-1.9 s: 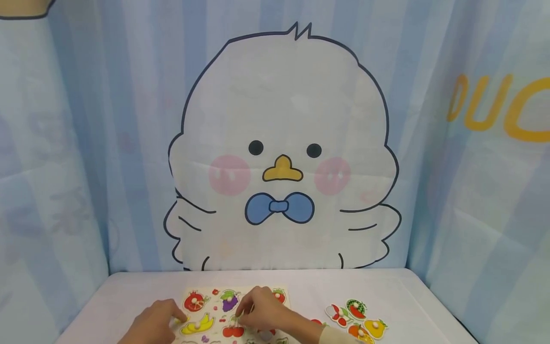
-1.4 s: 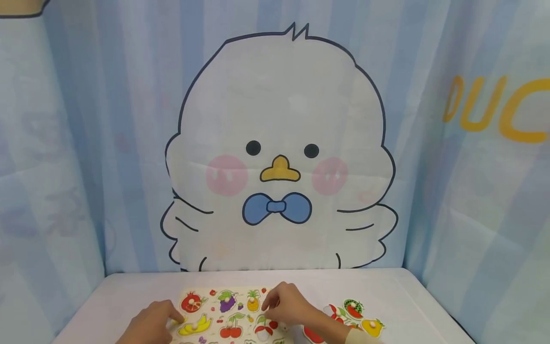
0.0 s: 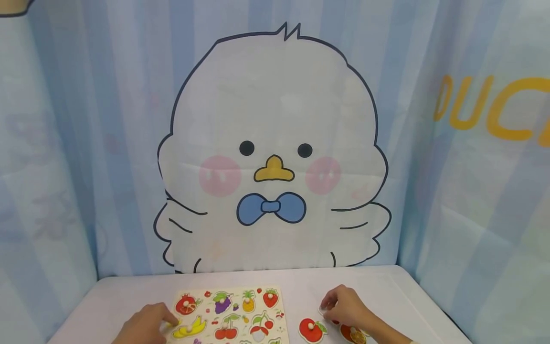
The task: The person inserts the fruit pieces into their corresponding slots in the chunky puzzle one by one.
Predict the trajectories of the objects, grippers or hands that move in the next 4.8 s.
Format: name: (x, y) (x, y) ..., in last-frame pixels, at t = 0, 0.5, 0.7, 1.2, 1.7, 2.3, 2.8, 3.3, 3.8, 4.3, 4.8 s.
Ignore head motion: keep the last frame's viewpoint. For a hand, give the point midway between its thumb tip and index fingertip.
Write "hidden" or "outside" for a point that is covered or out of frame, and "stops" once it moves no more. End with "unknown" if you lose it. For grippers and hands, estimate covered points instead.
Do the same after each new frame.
red and white lychee puzzle piece: (328, 312) (329, 313) (330, 313) (331, 314) (327, 315) (315, 317) (299, 322) (279, 325) (265, 329) (262, 330) (261, 329)
right hand: (324, 309) (329, 311) (329, 311) (332, 311) (329, 310) (317, 309) (300, 312) (281, 316) (266, 318) (261, 319) (261, 319)

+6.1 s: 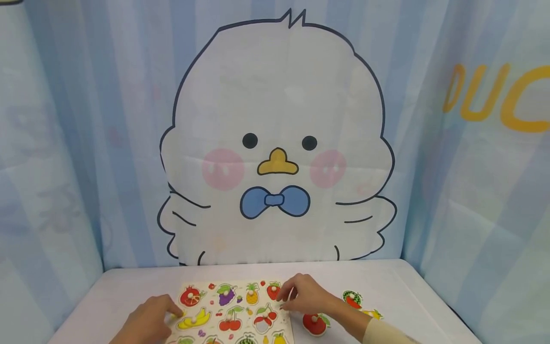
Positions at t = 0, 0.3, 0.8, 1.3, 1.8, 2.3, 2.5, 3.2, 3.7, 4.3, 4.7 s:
red apple puzzle piece: (315, 323) (315, 323) (315, 323) (315, 323) (314, 323) (314, 323) (314, 323) (299, 321) (278, 327) (251, 336) (231, 340)
right hand: (283, 302) (301, 302) (313, 313) (316, 317) (315, 317) (315, 316) (314, 316) (300, 316) (280, 322) (253, 331) (235, 335)

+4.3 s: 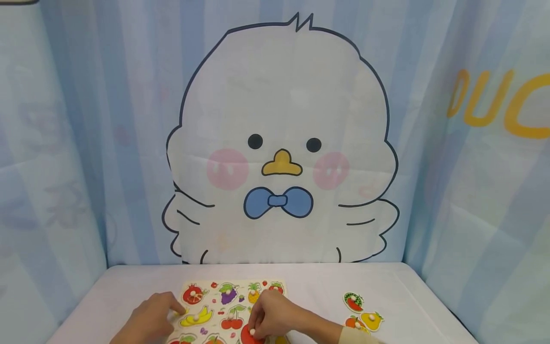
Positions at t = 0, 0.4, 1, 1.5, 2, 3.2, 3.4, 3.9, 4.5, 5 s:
red apple puzzle piece: (253, 335) (233, 338) (203, 342) outside outside outside outside outside stops
right hand: (254, 330) (236, 334) (207, 340) (190, 343) outside (176, 343) (178, 341) (204, 335) (248, 321) (289, 319)

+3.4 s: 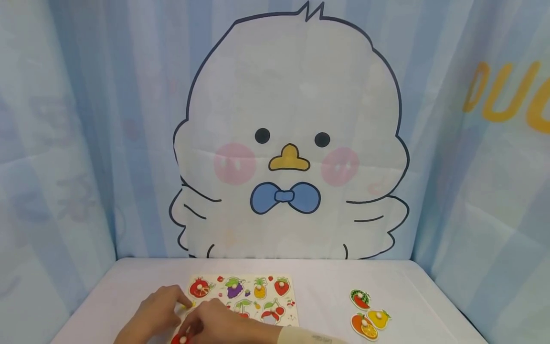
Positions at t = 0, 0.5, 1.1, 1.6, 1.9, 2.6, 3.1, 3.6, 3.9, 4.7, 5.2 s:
orange fruit puzzle piece: (364, 327) (364, 327) (364, 327) (364, 327) (364, 326) (362, 324) (363, 326) (363, 327) (363, 325) (333, 318) (313, 321)
right hand: (185, 335) (211, 329) (254, 316) (295, 315) (322, 313) (358, 321) (363, 322) (364, 322) (363, 322) (333, 313) (312, 315)

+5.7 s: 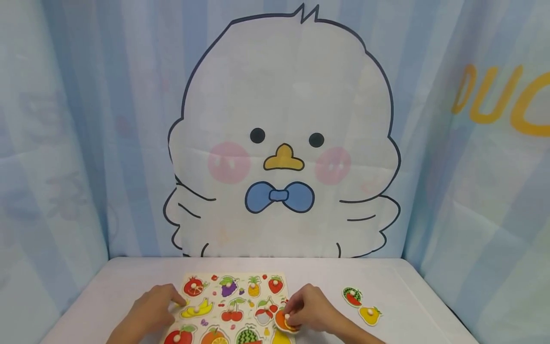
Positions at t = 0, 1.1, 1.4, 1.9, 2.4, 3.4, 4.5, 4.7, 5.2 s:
orange fruit puzzle piece: (287, 321) (235, 338) (223, 342) (214, 341) stops
right hand: (288, 316) (237, 333) (225, 338) (216, 339) (214, 338) (215, 337) (264, 310) (278, 307) (315, 297)

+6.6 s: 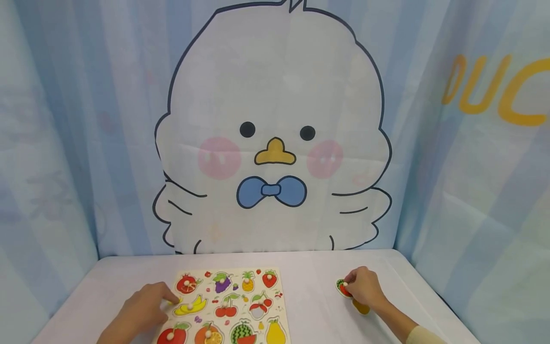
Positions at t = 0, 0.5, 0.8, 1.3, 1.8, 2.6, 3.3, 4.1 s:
watermelon puzzle piece: (345, 288) (343, 289) (337, 291) (323, 296) (306, 305) (279, 322) (253, 334) (242, 335)
right hand: (346, 283) (344, 284) (339, 285) (324, 290) (306, 299) (280, 316) (255, 328) (244, 330)

